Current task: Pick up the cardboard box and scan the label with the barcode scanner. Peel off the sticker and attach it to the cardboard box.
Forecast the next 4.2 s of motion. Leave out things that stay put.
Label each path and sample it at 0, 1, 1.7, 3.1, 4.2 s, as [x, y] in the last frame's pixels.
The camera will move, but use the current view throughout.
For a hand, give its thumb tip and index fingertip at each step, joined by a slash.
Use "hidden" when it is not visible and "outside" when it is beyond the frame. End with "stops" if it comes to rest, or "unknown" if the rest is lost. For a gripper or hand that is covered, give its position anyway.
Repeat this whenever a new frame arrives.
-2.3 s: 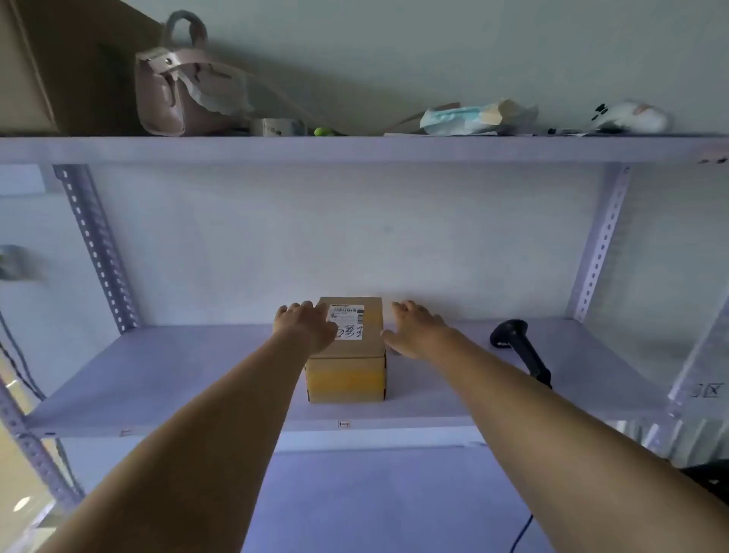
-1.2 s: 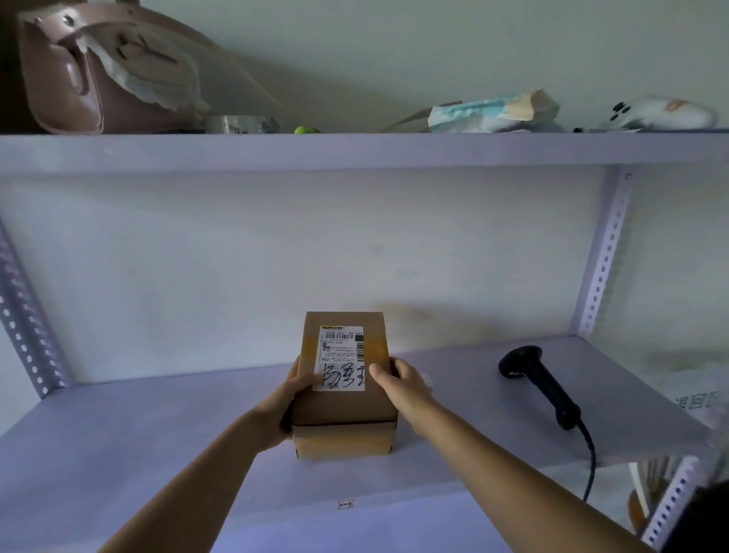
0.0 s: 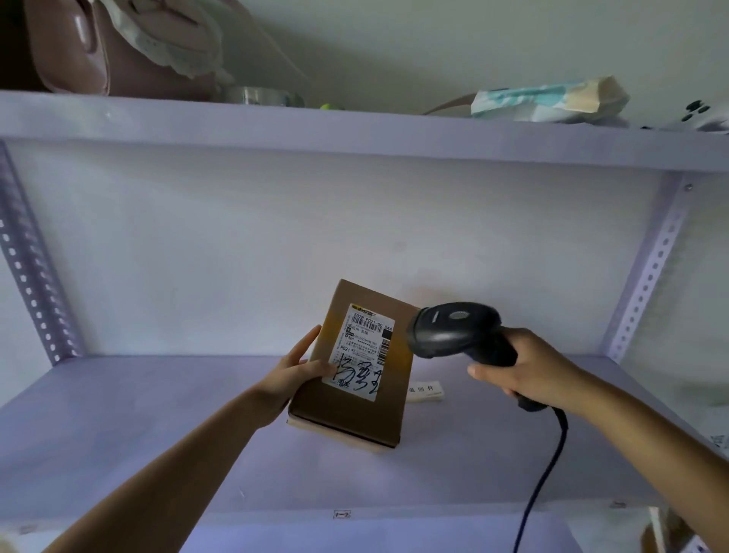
cardboard box: [358, 364] [361, 364] [356, 362] [339, 385] [355, 402]
black barcode scanner: [478, 342] [447, 361] [509, 355] [531, 399] [531, 399]
left hand: [338, 374]/[329, 327] [342, 378]/[331, 327] [337, 374]/[327, 327] [317, 380]/[319, 360] [335, 389]/[341, 379]
right hand: [469, 369]/[473, 364] [458, 389]/[459, 390] [501, 368]/[514, 358] [425, 396]/[415, 379] [425, 381]/[432, 395]

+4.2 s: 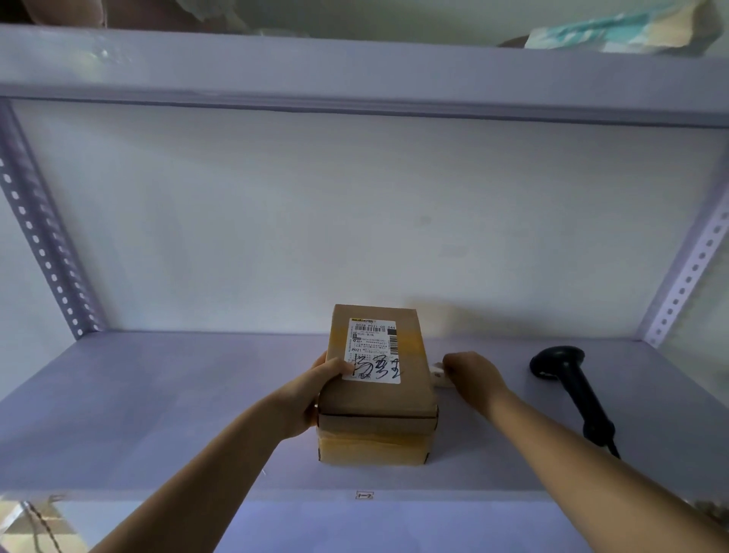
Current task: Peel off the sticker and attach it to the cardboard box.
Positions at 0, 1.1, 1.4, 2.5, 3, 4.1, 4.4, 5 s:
white printed sticker: [440, 372] [358, 336] [361, 333] [357, 328] [354, 326] [362, 306] [370, 312] [373, 296]
white sticker backing paper: hidden hidden hidden hidden [310, 347] [266, 385] [253, 396] [253, 396]
left hand: [357, 369]/[363, 359] [372, 363]/[379, 368] [374, 355]/[383, 363] [370, 354]/[370, 361] [277, 357]/[283, 366] [364, 309]/[377, 327] [363, 325]/[367, 327] [356, 305]/[355, 308]
right hand: [449, 363]/[456, 377] [385, 347]/[377, 334] [386, 345]/[380, 333] [369, 341]/[362, 345] [398, 327]/[391, 333] [381, 324]/[383, 329] [371, 339]/[367, 334] [403, 300]/[400, 309]

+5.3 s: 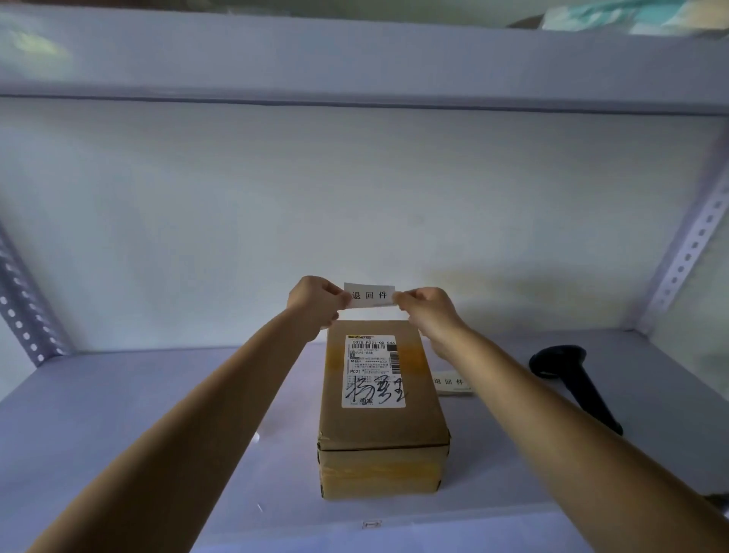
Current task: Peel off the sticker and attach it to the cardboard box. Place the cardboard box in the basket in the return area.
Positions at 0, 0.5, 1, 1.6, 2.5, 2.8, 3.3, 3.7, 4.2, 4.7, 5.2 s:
cardboard box: [379, 405] [379, 405] [379, 405] [379, 405] [379, 410] [377, 395] [434, 343] [515, 364] outside hidden outside
white printed sticker: [370, 295] [371, 317] [371, 326] [370, 329] [368, 329] [365, 322] [436, 254] [529, 268] outside hidden outside
left hand: [347, 294]/[345, 301] [354, 314]/[332, 312] [355, 318]/[328, 311] [352, 321]/[330, 313] [329, 461]/[332, 388] [368, 495]/[342, 380] [418, 452]/[376, 323] [499, 483]/[460, 338] outside unknown
right hand: [394, 292]/[399, 304] [396, 310]/[393, 324] [394, 323]/[395, 337] [392, 324]/[397, 330] [433, 491]/[422, 380] [394, 497]/[417, 372] [442, 445]/[509, 336] [520, 472]/[595, 375] outside unknown

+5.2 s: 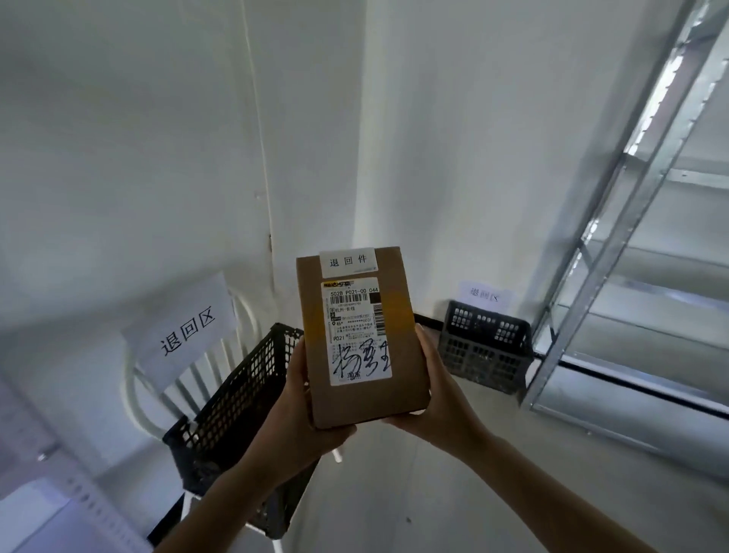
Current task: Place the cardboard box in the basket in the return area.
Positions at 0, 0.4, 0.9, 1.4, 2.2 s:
cardboard box: [361, 335] [304, 309] [272, 355] [281, 411] [272, 422]
white printed sticker: [349, 262] [283, 247] [245, 311] [250, 378] [244, 394]
left hand: [352, 429]/[306, 336] [322, 359]/[262, 304] [302, 374]/[244, 359] [312, 422]/[257, 424] [302, 434]/[249, 434]
right hand: [377, 414]/[413, 321] [330, 343]/[336, 275] [307, 362]/[295, 315] [318, 408]/[299, 371] [308, 421]/[287, 387]

